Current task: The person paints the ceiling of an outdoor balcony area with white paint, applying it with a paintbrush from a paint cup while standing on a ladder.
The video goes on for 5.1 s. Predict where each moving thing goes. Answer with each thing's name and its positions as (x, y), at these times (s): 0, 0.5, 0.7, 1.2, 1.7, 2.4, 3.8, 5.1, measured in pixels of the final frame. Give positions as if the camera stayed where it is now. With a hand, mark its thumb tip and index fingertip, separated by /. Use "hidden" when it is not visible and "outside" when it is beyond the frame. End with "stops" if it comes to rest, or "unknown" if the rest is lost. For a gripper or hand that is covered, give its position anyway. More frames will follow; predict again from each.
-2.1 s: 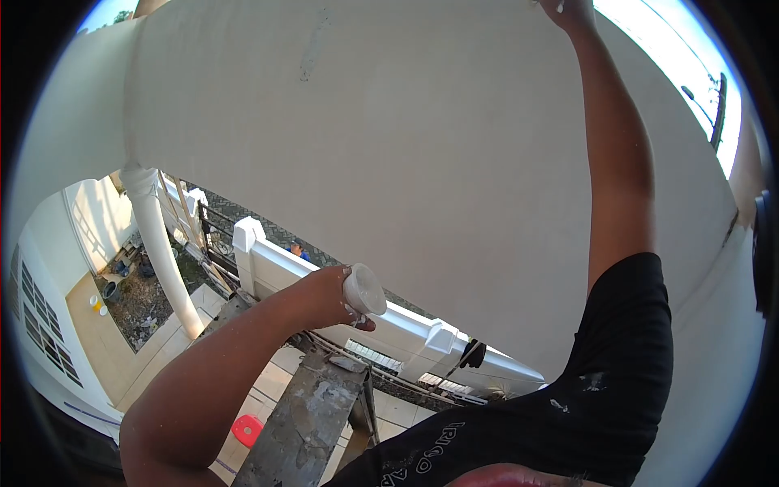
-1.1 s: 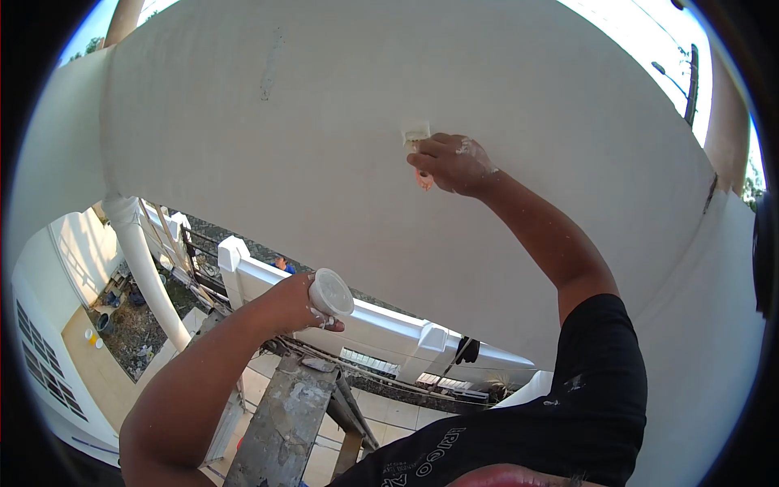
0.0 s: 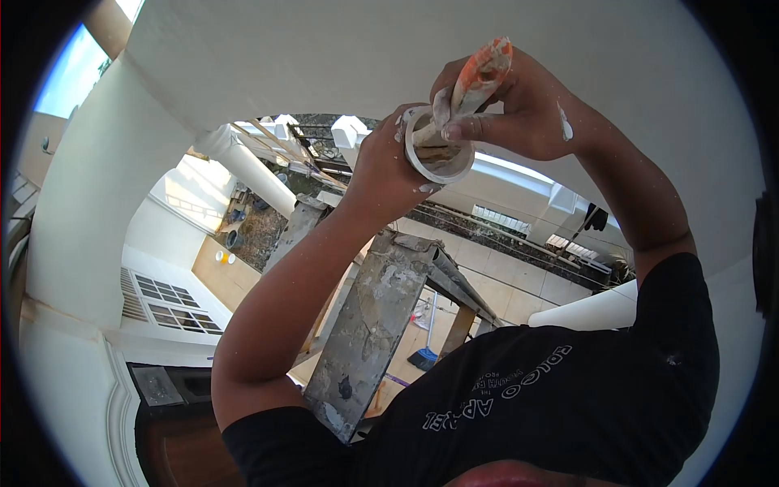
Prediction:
white plastic paint cup: (438, 149) (415, 140) (424, 150) (441, 157) (444, 159) (454, 167) (460, 186) (463, 183)
paintbrush with orange-tipped handle: (455, 107) (485, 66) (489, 27) (381, 17) (381, 4) (374, 50) (381, 21) (411, 15)
left hand: (454, 174)/(434, 116) (438, 173)/(407, 129) (445, 185)/(413, 143) (452, 196)/(424, 155) (452, 198)/(429, 158) (457, 210)/(435, 165) (462, 238)/(463, 189) (451, 234)/(459, 184)
right hand: (449, 140)/(436, 104) (512, 53)/(503, 59) (510, 20)/(508, 23) (391, 38)/(378, 33) (389, 5)/(376, 3) (382, 64)/(371, 67) (390, 41)/(383, 40) (417, 36)/(411, 34)

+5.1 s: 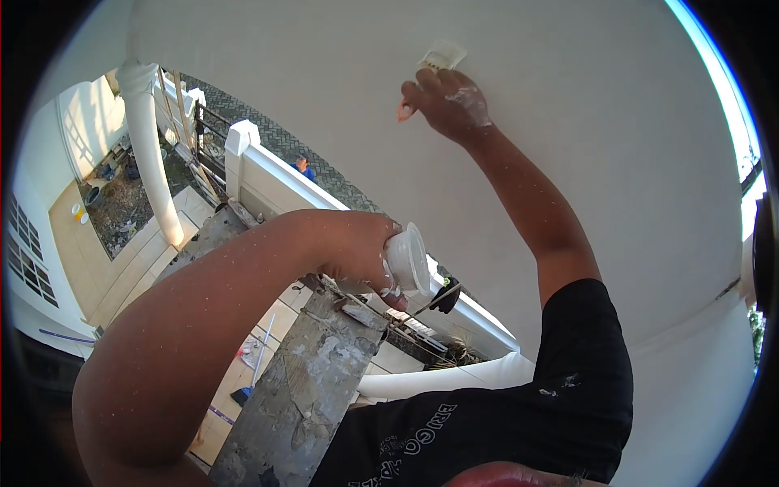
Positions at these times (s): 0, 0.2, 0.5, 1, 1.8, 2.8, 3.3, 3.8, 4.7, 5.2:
white plastic paint cup: (407, 259) (405, 260) (404, 255) (361, 238) (394, 205) (416, 238) (434, 262) (439, 318) (422, 325) (416, 338)
paintbrush with orange-tipped handle: (430, 75) (378, 145) (601, 21) (511, 335) (535, 390) (520, 391) (538, 390) (490, 383) (510, 342) (524, 388)
left hand: (388, 310)/(393, 256) (373, 299)/(392, 253) (381, 303)/(396, 253) (360, 288)/(364, 242) (407, 234)/(397, 207) (428, 267)/(416, 239) (434, 312)/(431, 256) (441, 368)/(441, 301) (408, 350)/(445, 293) (408, 389)/(427, 319)
right hand: (418, 95)/(416, 91) (385, 152)/(377, 146) (596, 19)/(611, 20) (514, 332)/(516, 327) (536, 394)/(537, 388) (510, 396)/(520, 388) (546, 401)/(546, 395) (482, 420)/(492, 410) (527, 350)/(536, 336) (521, 422)/(537, 406)

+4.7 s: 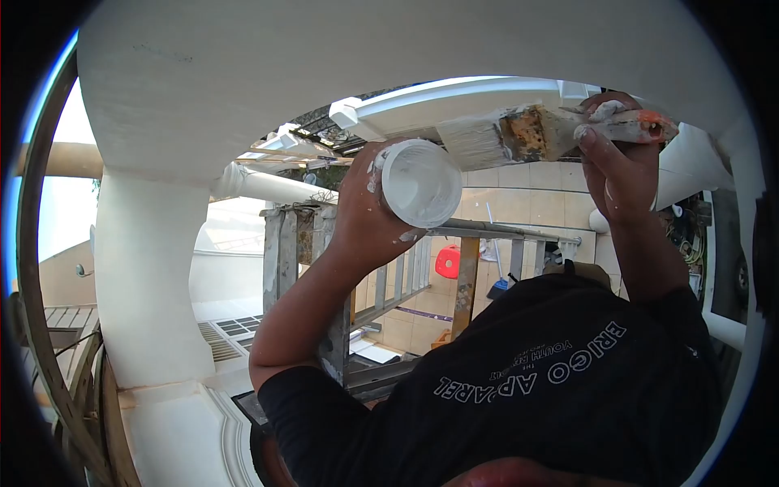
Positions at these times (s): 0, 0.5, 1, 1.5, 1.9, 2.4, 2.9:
white plastic paint cup: (420, 184) (424, 200) (418, 251) (423, 188) (423, 190) (403, 176) (392, 184)
paintbrush with orange-tipped handle: (550, 133) (496, 224) (467, 273) (474, 188) (482, 163) (485, 156) (495, 186)
left hand: (435, 212)/(410, 142) (439, 255)/(439, 169) (413, 297)/(446, 214) (443, 237)/(427, 153) (446, 213)/(426, 151) (424, 193)/(400, 139) (420, 191)/(391, 143)
right hand: (584, 130)/(589, 100) (544, 282)/(527, 255) (554, 301)/(524, 258) (503, 224)/(481, 196) (483, 159)/(479, 128) (522, 142)/(502, 134) (501, 214)/(522, 181)

